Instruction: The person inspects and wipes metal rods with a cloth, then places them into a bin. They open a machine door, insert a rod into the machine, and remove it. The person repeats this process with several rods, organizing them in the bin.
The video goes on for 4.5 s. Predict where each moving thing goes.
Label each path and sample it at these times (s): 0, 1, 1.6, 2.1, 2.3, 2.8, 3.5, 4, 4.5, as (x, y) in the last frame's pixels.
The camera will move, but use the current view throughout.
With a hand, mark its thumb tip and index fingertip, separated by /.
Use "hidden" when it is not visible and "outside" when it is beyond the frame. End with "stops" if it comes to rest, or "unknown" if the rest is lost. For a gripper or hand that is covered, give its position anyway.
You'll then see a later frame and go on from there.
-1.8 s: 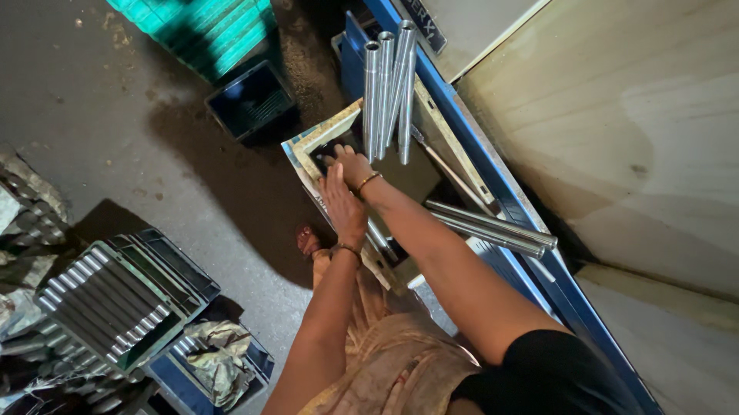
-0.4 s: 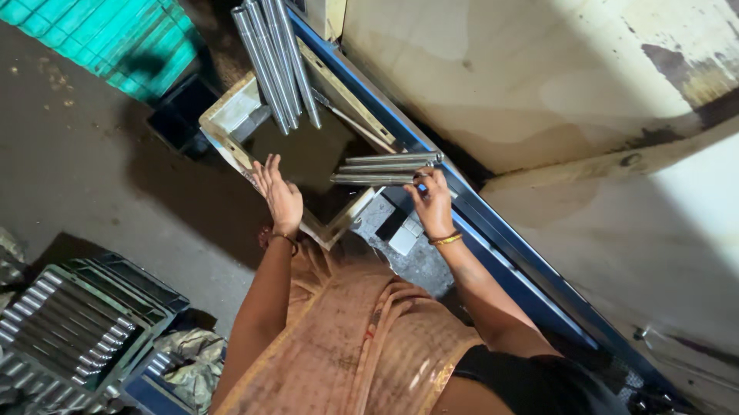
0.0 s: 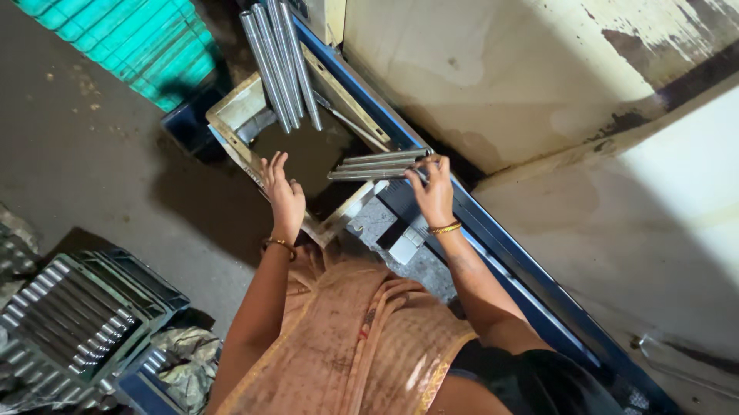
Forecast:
sliding machine door with windows: (641, 242) (641, 242) (641, 242) (641, 242) (641, 242) (641, 242) (641, 242) (641, 242) (641, 224)
left hand: (292, 180)/(283, 150) (305, 248)/(306, 232) (325, 225)/(324, 219) (322, 223)/(314, 221) (319, 223)/(309, 218) (337, 236)/(332, 227) (459, 277)/(466, 272) (608, 329)/(619, 306) (622, 311)/(609, 300)
right hand: (407, 175)/(417, 169) (452, 134)/(410, 122) (301, 167)/(305, 161) (312, 210)/(314, 161) (327, 226)/(327, 179) (400, 228)/(402, 213) (563, 335)/(537, 306) (571, 398)/(572, 403) outside

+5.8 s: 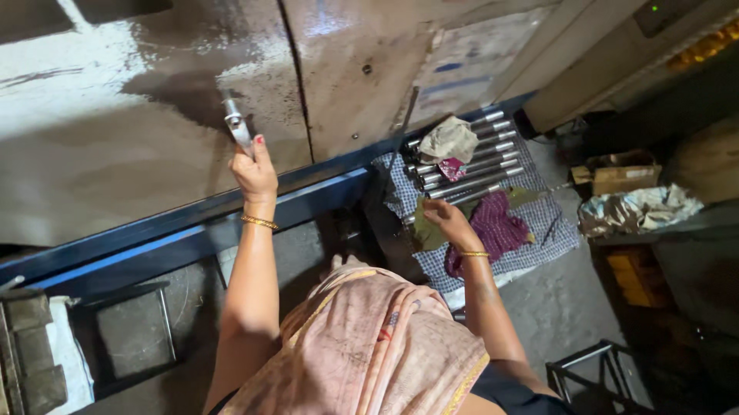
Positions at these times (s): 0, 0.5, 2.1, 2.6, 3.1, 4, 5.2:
sliding machine door with windows: (127, 104) (64, 112) outside outside stops
left hand: (259, 130)/(259, 140) (190, 145)/(199, 163) (6, 224)/(22, 229) (13, 226)/(28, 231) (12, 227)/(28, 232) outside/(23, 246) outside/(9, 230)

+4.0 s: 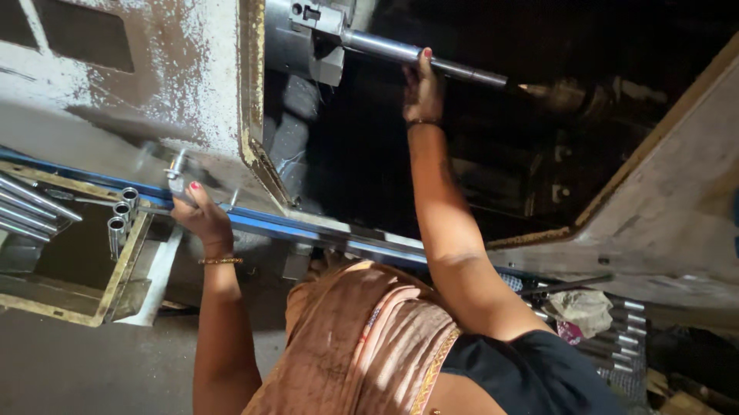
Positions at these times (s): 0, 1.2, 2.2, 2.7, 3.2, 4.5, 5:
shiny machined steel rod: (425, 59) (421, 68) (422, 222) (502, 374) outside outside outside
left hand: (191, 178)/(201, 191) (196, 171)/(202, 173) (199, 146)/(205, 158) unknown
right hand: (429, 34)/(419, 38) (434, 42)/(417, 51) (403, 203)/(413, 191) (486, 337)/(490, 330) outside (459, 380)/(457, 366) (496, 367)/(501, 363)

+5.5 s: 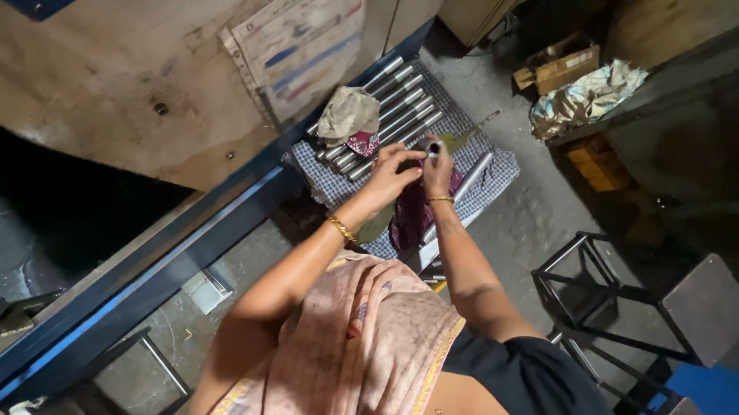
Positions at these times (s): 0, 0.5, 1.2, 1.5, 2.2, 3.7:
dark steel rod with bright ends: (432, 151) (389, 153) (212, 211) (117, 168) outside outside
left hand: (417, 173)/(417, 158) (262, 221)/(263, 212) (93, 338)/(85, 325) outside outside outside
right hand: (424, 148)/(427, 124) (382, 155)/(383, 139) (217, 206)/(215, 181) (130, 166)/(124, 138) outside outside

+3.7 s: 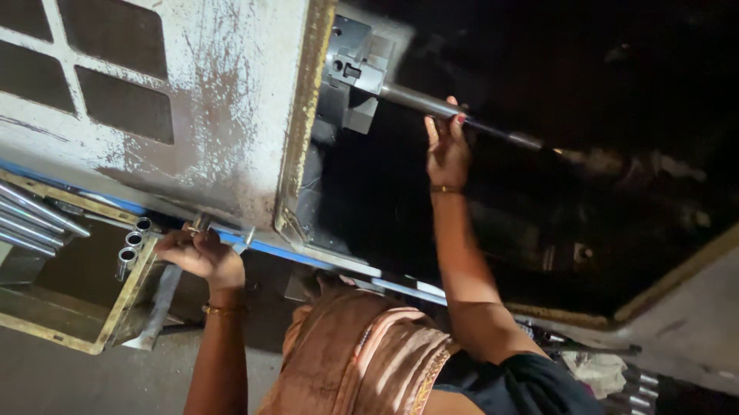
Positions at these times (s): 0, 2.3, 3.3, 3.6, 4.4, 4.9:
dark steel rod with bright ends: (453, 115) hidden (467, 134) stops
left hand: (198, 235)/(187, 237) (184, 174)/(178, 171) (171, 180)/(176, 179) (170, 183)/(178, 187) (166, 193)/(175, 195) (172, 196)/(180, 198)

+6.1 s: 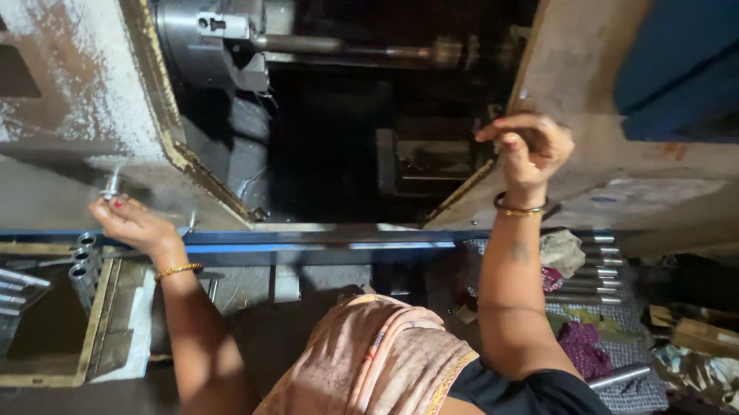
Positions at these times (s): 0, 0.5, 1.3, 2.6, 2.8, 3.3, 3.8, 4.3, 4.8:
sliding machine door with windows: (75, 121) (75, 121) (75, 121) (220, 128) (244, 133) (305, 117) (309, 151) stops
left hand: (107, 197)/(120, 200) (93, 180)/(106, 182) unknown
right hand: (507, 135)/(503, 122) (615, 112)/(694, 82) unknown

